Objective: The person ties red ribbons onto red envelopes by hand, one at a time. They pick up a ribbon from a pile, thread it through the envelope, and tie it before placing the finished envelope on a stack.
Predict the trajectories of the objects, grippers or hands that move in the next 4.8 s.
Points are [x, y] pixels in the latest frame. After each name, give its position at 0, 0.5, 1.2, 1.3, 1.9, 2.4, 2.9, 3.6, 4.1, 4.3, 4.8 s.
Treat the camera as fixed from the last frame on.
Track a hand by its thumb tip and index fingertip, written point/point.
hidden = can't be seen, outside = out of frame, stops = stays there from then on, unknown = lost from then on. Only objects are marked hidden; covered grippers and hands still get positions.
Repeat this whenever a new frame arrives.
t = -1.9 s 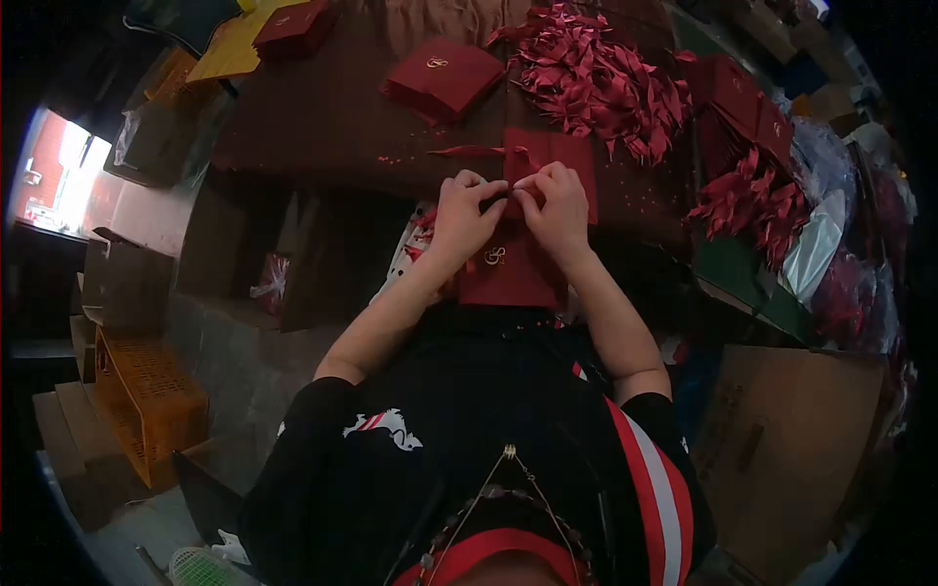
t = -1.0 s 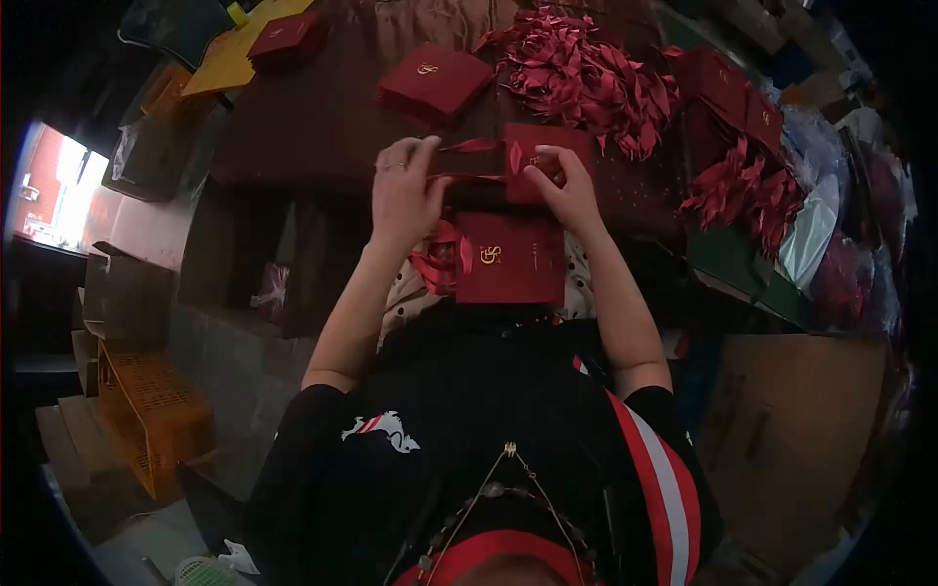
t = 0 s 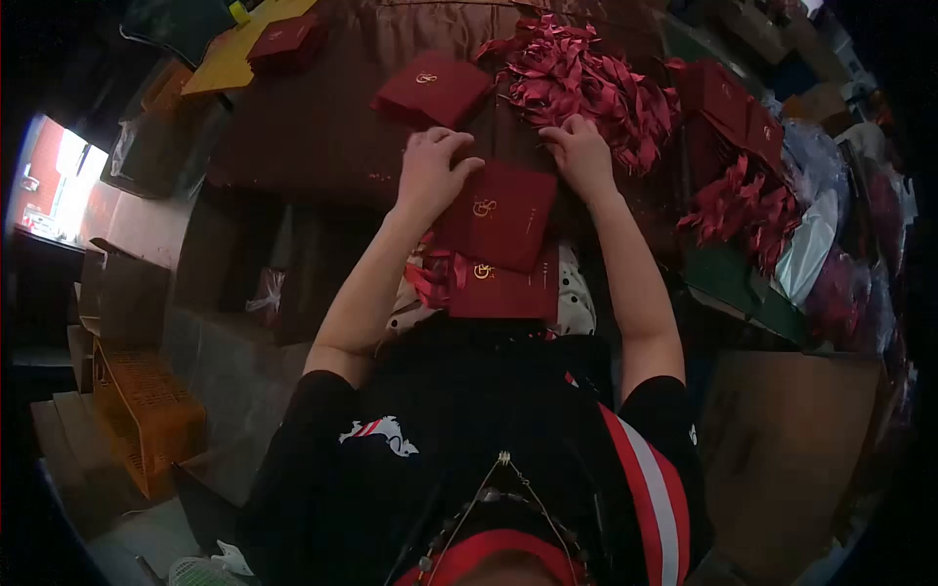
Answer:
red envelope with gold logo: [495, 212] [503, 217] [510, 222] [510, 223] [511, 225] [512, 229] [517, 228] [521, 225] [529, 226] stops
red satin ribbon: [555, 129] [553, 133] [537, 156] [537, 159] [542, 167] [536, 176] [507, 183] [490, 182] [515, 180] [525, 171] [532, 173]
left hand: [472, 156]/[465, 136] [478, 216]/[448, 187] [483, 222]/[468, 192] [481, 223]/[468, 192] [483, 230]/[472, 192] [486, 236]/[469, 196] [476, 224]/[486, 189] [421, 171]/[423, 171] [504, 231]/[496, 200] stops
right hand: [551, 142]/[547, 131] [557, 145]/[557, 139] [496, 201]/[502, 196] [494, 204]/[500, 198] [493, 205]/[499, 199] [491, 209]/[495, 204] [497, 202]/[503, 190] [507, 192]/[523, 183] [542, 159]/[550, 154] [554, 139]/[576, 133] [587, 141]/[587, 131]

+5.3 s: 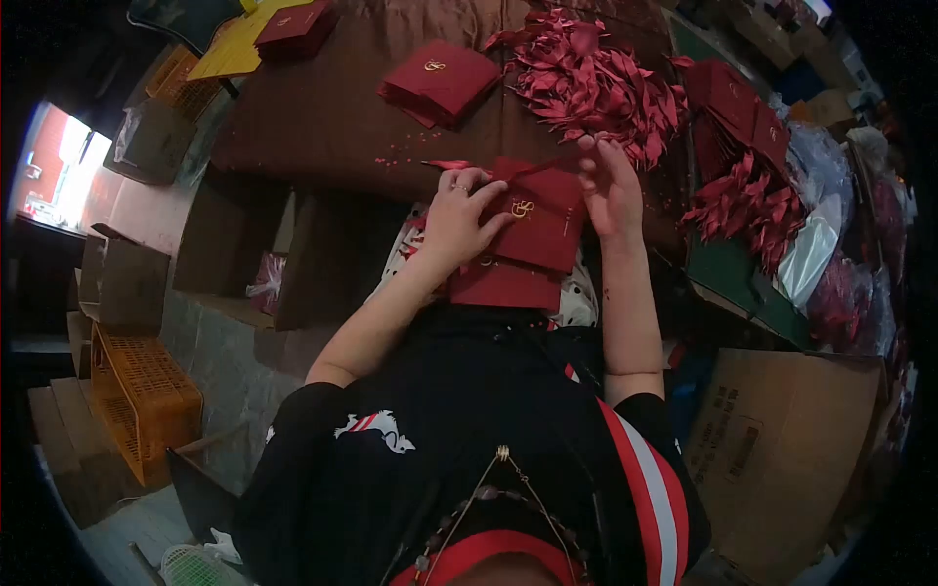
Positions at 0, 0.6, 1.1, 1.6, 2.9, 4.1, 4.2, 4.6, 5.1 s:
red envelope with gold logo: [533, 215] [528, 216] [522, 222] [525, 221] [540, 207] [524, 212] [516, 232] [507, 266] [503, 267]
red satin ribbon: [533, 168] [513, 164] [498, 176] [482, 183] [484, 175] [464, 180] [425, 185] [427, 230] [435, 241]
left hand: [507, 216]/[504, 185] [495, 216]/[484, 178] [501, 253]/[481, 226] [479, 235]/[475, 220] [483, 232]/[488, 213] [463, 192]/[470, 150] [491, 218]/[502, 184] [492, 282]/[498, 248] [482, 146]/[455, 102]
right hand: [607, 145]/[601, 137] [539, 176]/[535, 166] [519, 182]/[518, 172] [503, 231]/[508, 224] [504, 229]/[508, 224] [504, 207]/[506, 194] [498, 238]/[501, 225] [576, 146]/[573, 131] [548, 161]/[548, 156]

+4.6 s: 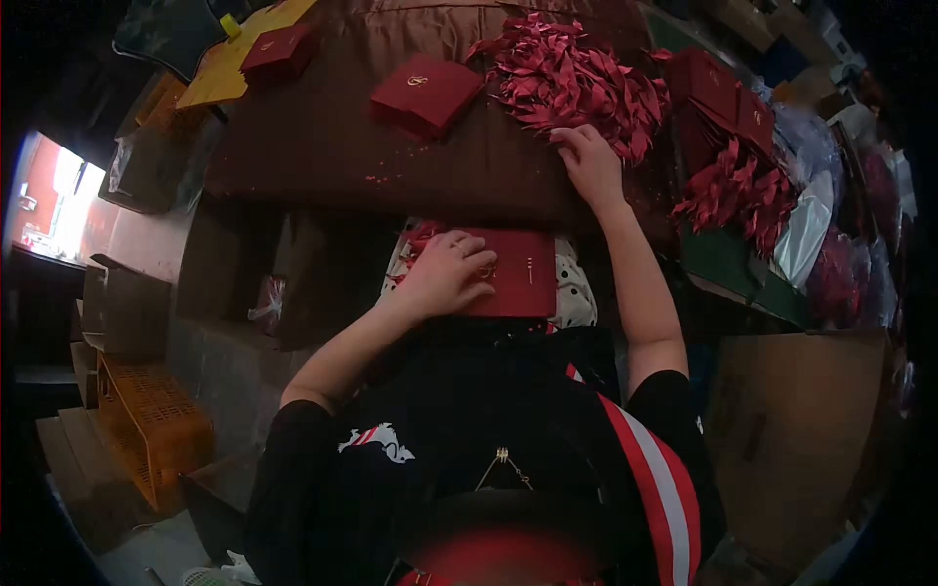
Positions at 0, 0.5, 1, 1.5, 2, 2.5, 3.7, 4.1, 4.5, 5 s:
red envelope with gold logo: [427, 89] [426, 95] [487, 175] [487, 180] [483, 183] [492, 190] [501, 199] [522, 205] [526, 202] [506, 194]
red satin ribbon: hidden [550, 140] [576, 120] [565, 146] [489, 157] [525, 217] [538, 236] [500, 184] [499, 170] [477, 161]
left hand: [488, 289]/[492, 256] [469, 157]/[439, 115] [499, 202]/[487, 177] [476, 181]/[438, 149] [467, 184]/[445, 159] [476, 190]/[455, 157] [488, 205]/[478, 166] [477, 186]/[483, 176] [483, 176]/[485, 168] [398, 153]/[398, 153]
right hand: [561, 149]/[557, 134] [534, 166]/[534, 161] [588, 105]/[584, 99] [614, 66]/[610, 53] [486, 161]/[484, 155] [506, 158]/[508, 151] [490, 171]/[495, 171] [497, 178]/[499, 174] [508, 171]/[507, 165] [514, 171]/[510, 158]

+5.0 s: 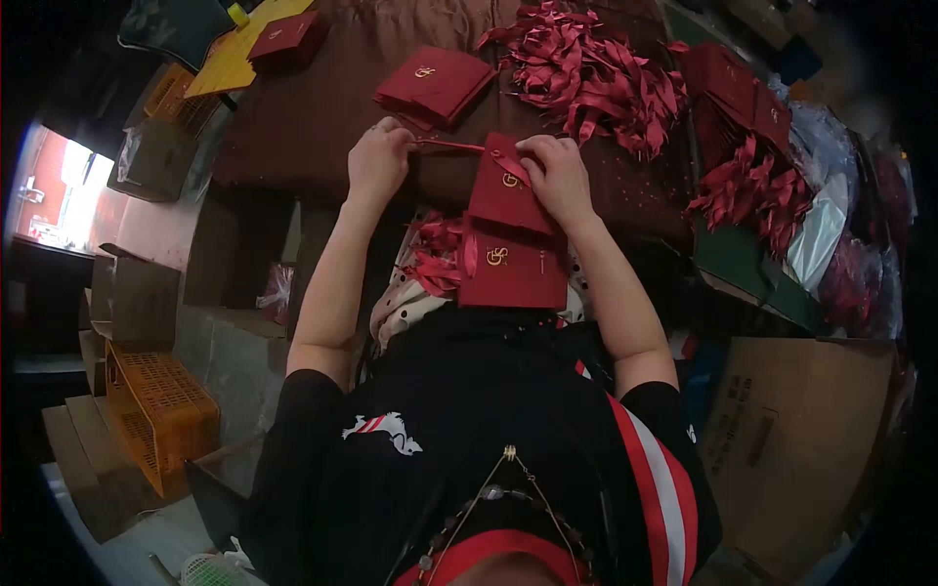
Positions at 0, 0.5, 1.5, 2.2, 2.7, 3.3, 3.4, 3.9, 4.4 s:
red satin ribbon: [488, 151] [520, 170] [523, 169] [495, 158] [494, 158] [483, 150] [488, 153] stops
left hand: [407, 142]/[408, 141] [492, 187]/[481, 163] [491, 187]/[484, 164] [486, 185]/[481, 163] [492, 185]/[479, 162] [490, 198]/[484, 181] [492, 203]/[483, 183] [485, 200]/[479, 189] [482, 201]/[478, 190]
right hand: [526, 161]/[522, 148] [590, 175]/[579, 160] [579, 231]/[562, 225] [508, 188]/[502, 178] [519, 177]/[514, 165] [509, 177]/[504, 163] [506, 176]/[503, 165] [496, 200]/[499, 190] [496, 204]/[501, 196]

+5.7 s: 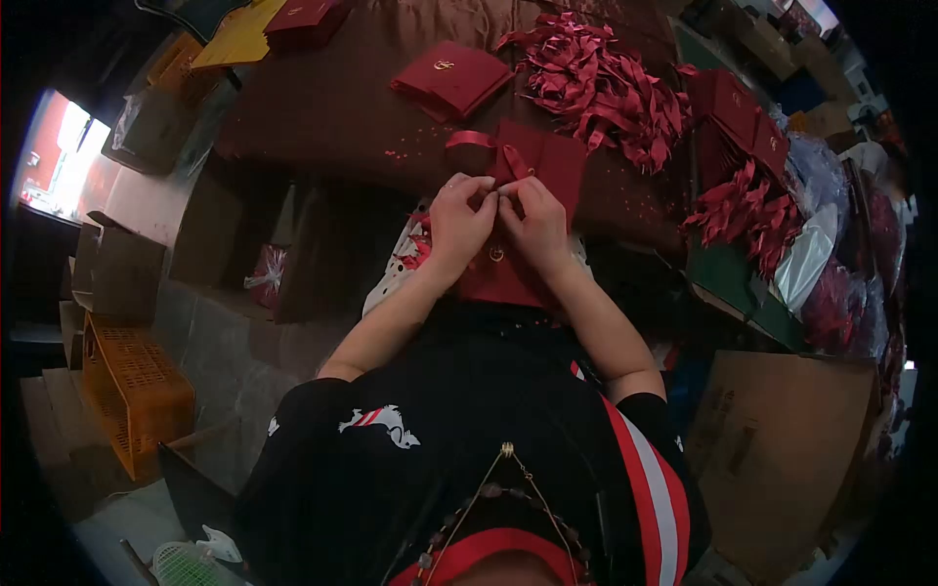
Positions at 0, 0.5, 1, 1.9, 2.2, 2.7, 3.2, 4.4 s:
red envelope with gold logo: [538, 171] [538, 173] [555, 169] [564, 175] [558, 175] [513, 277] stops
red satin ribbon: [501, 151] [500, 151] [511, 149] [489, 147] [495, 144] [446, 249] hidden hidden
red envelope with gold logo: [453, 75] [453, 75] [453, 75] [453, 75] [453, 75] [515, 202] [523, 207] [523, 209]
red satin ribbon: hidden hidden hidden hidden hidden [606, 140] [597, 145] [583, 147]
left hand: [492, 194]/[488, 181] [496, 198]/[495, 183] [492, 197]/[502, 181] [441, 161]/[445, 150] [506, 206]/[531, 194] [495, 149]/[495, 140] [499, 198]/[473, 173] [499, 203]/[491, 172]
right hand: [505, 200]/[509, 192] [504, 203]/[508, 195] [524, 189]/[528, 174] [537, 193]/[557, 170] [551, 178]/[555, 170] [605, 158]/[599, 148] [589, 162]/[595, 155] [507, 184]/[513, 178]

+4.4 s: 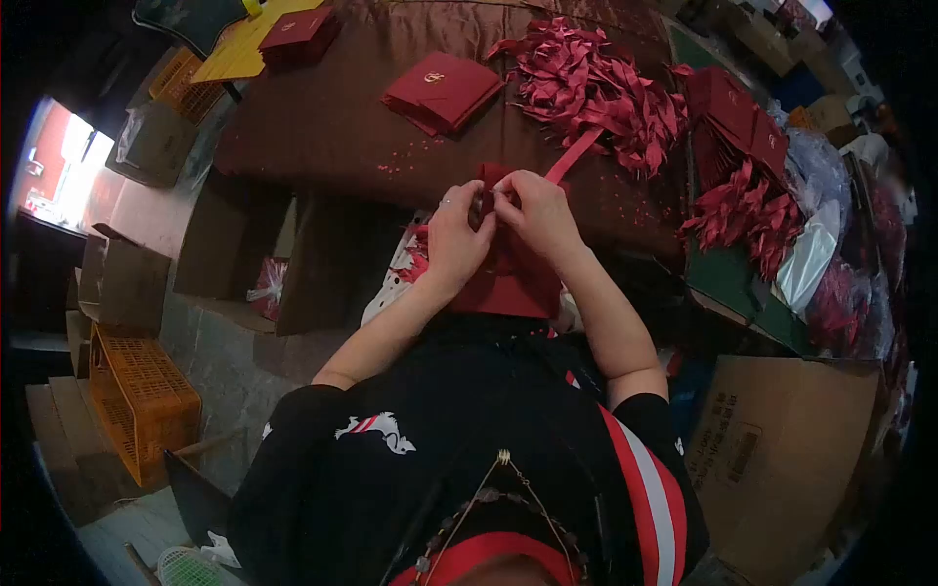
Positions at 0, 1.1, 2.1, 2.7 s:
red satin ribbon: [572, 155] [559, 163] [534, 180] [517, 188]
left hand: [490, 215]/[480, 184] [487, 181]/[486, 176] [510, 216]/[503, 185] [507, 218]/[501, 185]
right hand: [496, 196]/[502, 189] [508, 198]/[518, 182] [574, 160]/[596, 171] [563, 167]/[548, 154]

